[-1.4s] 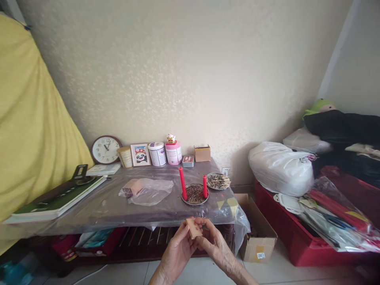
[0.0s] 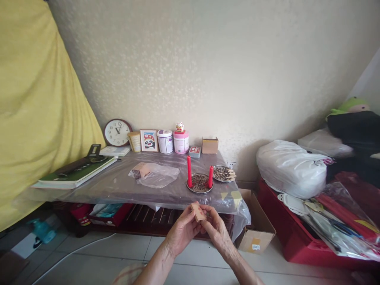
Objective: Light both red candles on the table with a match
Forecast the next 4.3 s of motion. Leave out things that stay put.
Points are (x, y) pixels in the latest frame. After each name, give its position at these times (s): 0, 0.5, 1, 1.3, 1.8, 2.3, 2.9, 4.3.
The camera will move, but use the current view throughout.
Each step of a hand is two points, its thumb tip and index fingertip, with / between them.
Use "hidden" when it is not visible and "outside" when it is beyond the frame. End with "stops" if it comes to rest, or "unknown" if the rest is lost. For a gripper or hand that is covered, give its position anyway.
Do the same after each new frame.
small brown matchbox: (198, 212) (199, 212) (200, 217) (201, 222) (203, 225) (203, 225) (199, 229) (199, 232)
left hand: (194, 210)/(199, 203) (196, 210)/(199, 203) (194, 211)/(201, 206) (197, 214)/(206, 213) (198, 217)/(207, 216) (199, 218)/(209, 216) (201, 225)/(210, 222) (201, 229)/(208, 222)
right hand: (201, 220)/(199, 209) (202, 219)/(200, 210) (207, 211)/(205, 208) (209, 210)/(209, 215) (209, 212)/(211, 216) (209, 211)/(212, 216) (206, 218)/(208, 224) (208, 224)/(204, 231)

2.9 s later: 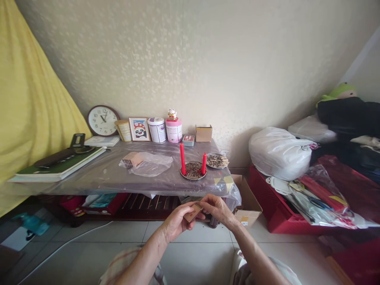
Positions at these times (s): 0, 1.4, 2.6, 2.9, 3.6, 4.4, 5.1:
small brown matchbox: (194, 212) (193, 215) (196, 213) (197, 211) (198, 211) (200, 208) (200, 204)
left hand: (195, 208)/(204, 205) (195, 212)/(202, 205) (197, 212)/(203, 201) (195, 216)/(203, 201) (195, 217)/(202, 203) (198, 216)/(203, 197) (198, 213)/(198, 194)
right hand: (200, 202)/(202, 207) (202, 207)/(198, 214) (203, 205)/(201, 210) (204, 203)/(203, 209) (207, 203)/(206, 207) (206, 197)/(205, 198) (219, 185)/(219, 186)

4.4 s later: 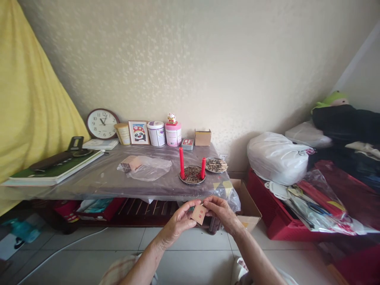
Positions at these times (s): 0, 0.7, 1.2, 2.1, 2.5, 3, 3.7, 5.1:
small brown matchbox: (199, 214) (198, 209) (194, 204) (194, 203) (194, 203) (195, 203) (196, 203) (192, 200)
left hand: (197, 222)/(201, 202) (197, 219)/(197, 199) (193, 211)/(194, 194) (193, 210)/(191, 191) (194, 211)/(192, 192) (195, 214)/(193, 192) (196, 213)/(195, 196) (190, 204)/(192, 196)
right hand: (204, 202)/(204, 204) (217, 190)/(218, 191) (198, 215)/(198, 193) (198, 212)/(198, 194) (198, 212)/(198, 193) (199, 213)/(199, 193) (201, 209)/(201, 193) (212, 195)/(210, 191)

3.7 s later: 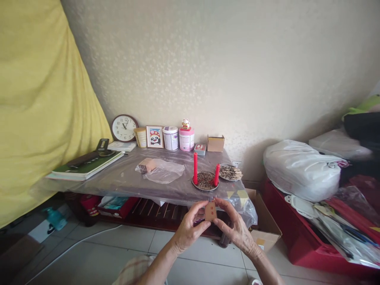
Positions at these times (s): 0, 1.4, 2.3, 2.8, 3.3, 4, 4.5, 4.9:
small brown matchbox: (210, 211) (206, 208) (207, 210) (207, 207) (206, 204) stops
wooden matchstick: hidden (221, 202) (214, 207) (211, 205) (209, 202) stops
left hand: (210, 222)/(209, 203) (204, 211)/(206, 203) (205, 212)/(206, 207) (205, 209)/(206, 205) (203, 204)/(205, 201) stops
right hand: (215, 218)/(215, 201) (228, 204)/(225, 200) (220, 209)/(217, 206) (218, 208)/(215, 205) (215, 206)/(212, 203) stops

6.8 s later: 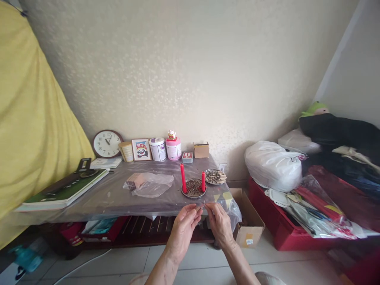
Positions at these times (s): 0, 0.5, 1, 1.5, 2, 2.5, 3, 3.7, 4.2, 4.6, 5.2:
small brown matchbox: (199, 210) (196, 214) (197, 212) (188, 211) (183, 215) stops
wooden matchstick: (204, 206) (210, 205) (202, 209) (214, 203) (218, 203) (217, 203) (217, 201) (215, 189) (209, 181) (208, 175) (208, 173)
left hand: (194, 211)/(197, 208) (191, 213)/(193, 211) (192, 212)/(195, 209) (184, 213)/(185, 210) (178, 215)/(179, 213) stops
right hand: (209, 211)/(206, 212) (215, 209)/(212, 207) (207, 216)/(203, 215) (220, 205)/(219, 207) (222, 205)/(220, 208) (223, 205)/(220, 206) (221, 201)/(222, 202) (220, 190)/(221, 192) (215, 182)/(216, 183) (213, 177)/(213, 179) (212, 173)/(212, 176)

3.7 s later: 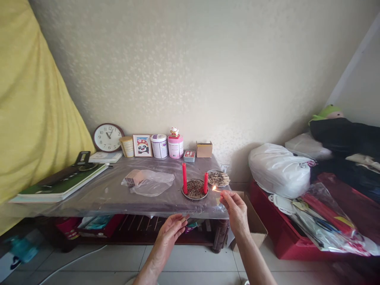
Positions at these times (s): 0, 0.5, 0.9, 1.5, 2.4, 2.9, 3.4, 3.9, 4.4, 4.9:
wooden matchstick: (218, 191) (212, 182) (212, 175) (211, 173) (210, 172) (212, 171) (206, 165) (192, 165) (188, 164) (187, 163)
right hand: (224, 193)/(225, 195) (219, 183)/(219, 185) (217, 178)/(217, 180) (215, 173)/(215, 177) (215, 173)/(216, 176) (216, 172)/(216, 175) (211, 169)/(212, 170) (196, 168)/(197, 170) (191, 165)/(192, 167) (191, 165)/(191, 167)

